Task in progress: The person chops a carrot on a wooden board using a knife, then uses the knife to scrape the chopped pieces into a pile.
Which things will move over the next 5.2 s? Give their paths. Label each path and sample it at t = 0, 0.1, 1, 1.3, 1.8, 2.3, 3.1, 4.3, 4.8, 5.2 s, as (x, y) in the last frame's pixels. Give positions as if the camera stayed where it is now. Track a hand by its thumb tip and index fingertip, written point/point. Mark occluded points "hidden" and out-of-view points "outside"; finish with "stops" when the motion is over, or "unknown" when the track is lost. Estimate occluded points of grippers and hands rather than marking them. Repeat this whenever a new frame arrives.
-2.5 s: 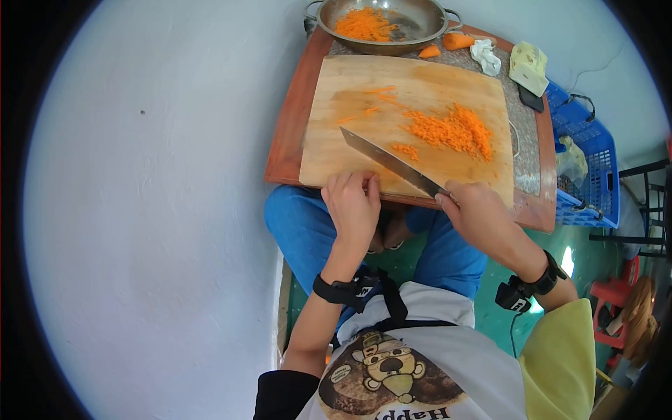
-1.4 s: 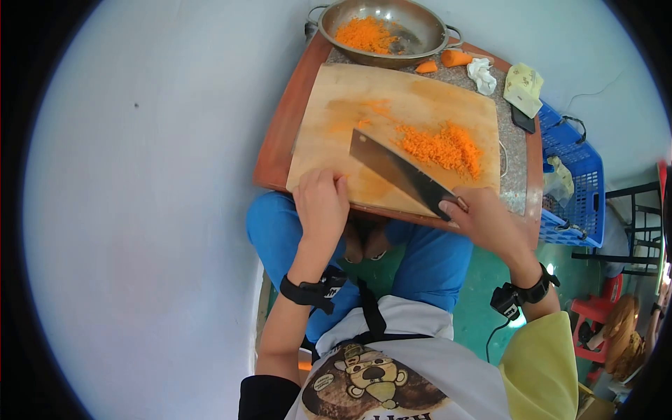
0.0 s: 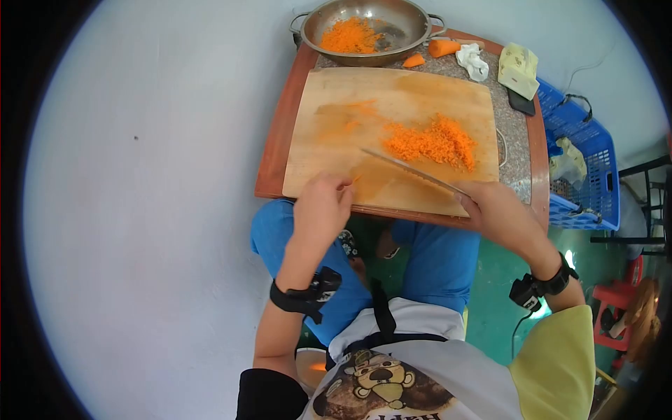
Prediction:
steel cleaver knife: (423, 176) (417, 169) (393, 180) (394, 179) (397, 173) (405, 176) (403, 180) (405, 187) (399, 185) (398, 183)
left hand: (348, 186)/(344, 182) (350, 187)/(345, 183) (355, 178)/(353, 178) (359, 180)/(354, 179) (359, 176)/(353, 176) (367, 178)/(365, 179) (375, 181)/(372, 183) (365, 178)/(363, 177) (334, 157)/(332, 155) (354, 154)/(348, 157)
right hand: (460, 197)/(457, 190) (455, 201)/(453, 195) (436, 202)/(432, 194) (437, 201)/(432, 194) (439, 199)/(435, 193) (451, 203)/(447, 197) (445, 206)/(443, 200) (447, 211)/(451, 211) stops

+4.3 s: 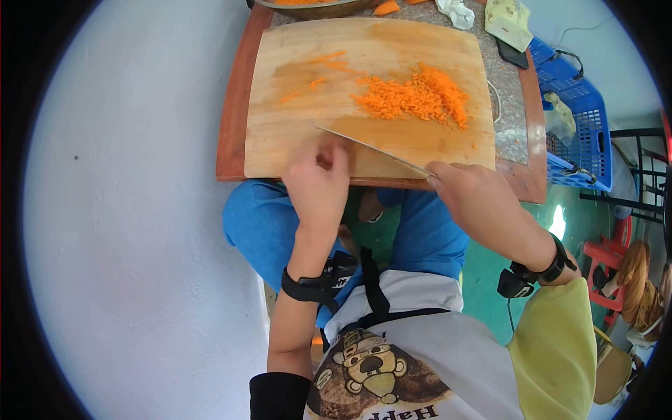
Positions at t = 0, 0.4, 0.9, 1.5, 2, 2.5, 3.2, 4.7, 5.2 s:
steel cleaver knife: (386, 154) (379, 153) (378, 151) (378, 154) (380, 143) (447, 76) (463, 100) (461, 155) (455, 154)
left hand: (337, 147)/(334, 146) (294, 128)/(292, 126) (319, 121)/(313, 125) (308, 124)/(312, 126) (259, 128)/(276, 115) (443, 137)/(415, 59) (327, 72)/(315, 60) (294, 65)/(288, 64) (334, 64)/(328, 60)
right hand: (440, 182)/(445, 182) (436, 181)/(442, 181) (436, 180)/(444, 179) (435, 181)/(436, 177) (432, 161)/(435, 161) (479, 122)/(482, 130) (489, 145)/(493, 157) (500, 198)/(496, 192) (498, 196)/(495, 191)

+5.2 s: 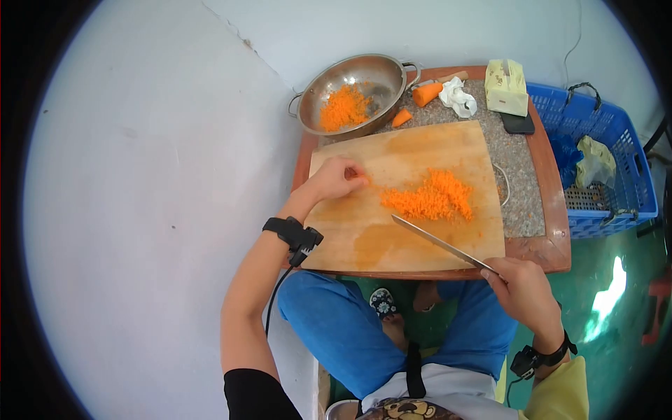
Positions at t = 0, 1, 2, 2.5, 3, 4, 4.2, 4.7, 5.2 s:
steel cleaver knife: (446, 246) (443, 243) (442, 243) (442, 243) (442, 243) (440, 244) (442, 243) (444, 240) (431, 242)
bunch of thin carrot strips: (361, 180) (359, 215) (359, 215) (359, 214) (364, 215) (383, 237) (383, 237) (390, 232) (391, 233)
left hand: (362, 180)/(359, 176) (347, 212)/(346, 207) (345, 212)/(342, 211) (349, 208)/(349, 206) (358, 220)/(356, 212) (334, 187)/(333, 183) (337, 191)/(336, 187) (381, 237)/(380, 231) (378, 239)/(374, 231)
right hand: (488, 275)/(488, 270) (483, 274)/(485, 268) (485, 274)/(486, 269) (484, 275)/(485, 269) (483, 275)/(484, 269) (483, 274)/(485, 269) (483, 274)/(486, 270) (483, 269)/(489, 271) (473, 270)/(480, 272)

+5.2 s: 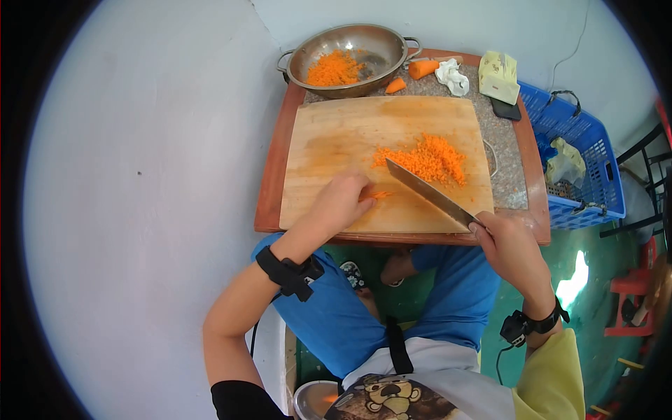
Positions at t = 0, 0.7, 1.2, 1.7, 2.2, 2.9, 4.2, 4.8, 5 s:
steel cleaver knife: (435, 198) (429, 202) (429, 199) (422, 213) (428, 213) (430, 213) (416, 201) (413, 209) (404, 201)
left hand: (370, 197)/(366, 189) (385, 200)/(380, 198) (386, 202)/(378, 195) (381, 207)/(376, 202) stops
right hand: (477, 227)/(482, 231) (467, 235)/(472, 236) (469, 233)/(475, 236) (464, 246)/(470, 246) (473, 247)/(480, 248) (474, 246)/(480, 248) (458, 234)/(468, 238) (458, 238)/(468, 242) (449, 227)/(458, 232)

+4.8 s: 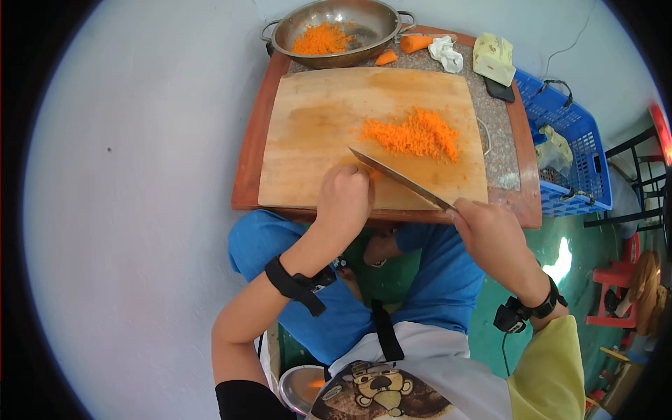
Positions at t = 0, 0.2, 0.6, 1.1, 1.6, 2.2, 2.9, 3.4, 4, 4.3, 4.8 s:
steel cleaver knife: (406, 183) (397, 174) (404, 181) (420, 173) (400, 179) (389, 172) (391, 172) (393, 172) (396, 173) (394, 172) (384, 171)
right hand: (455, 216)/(465, 220) (445, 204)/(455, 209) (449, 209)/(460, 212) (462, 206)/(472, 213) (446, 209)/(457, 214) (436, 202)/(449, 206) (437, 201)/(450, 206) (438, 196)/(445, 195) (441, 200)/(452, 204) (439, 200)/(452, 206) (429, 198)/(439, 201)

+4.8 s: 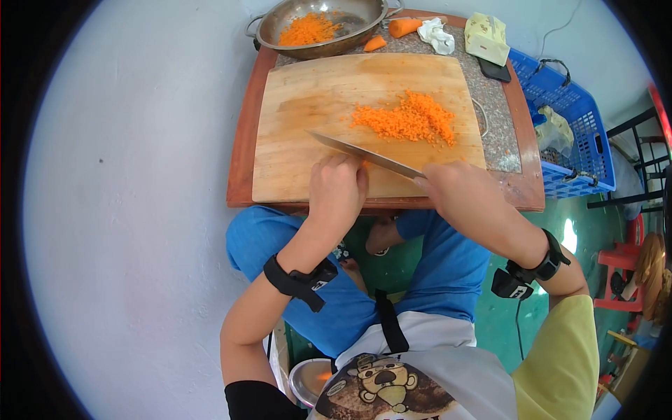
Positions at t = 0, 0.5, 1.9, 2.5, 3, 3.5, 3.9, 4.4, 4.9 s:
steel cleaver knife: (376, 159) (379, 158) (378, 161) (373, 157) (372, 164) (390, 149) (390, 166) (386, 169) (375, 164)
right hand: (425, 184)/(436, 186) (427, 181)/(440, 187) (424, 183)/(439, 190) (423, 185)/(436, 188) (422, 193)/(431, 194) (442, 184)/(441, 182) (442, 200)/(444, 193) stops

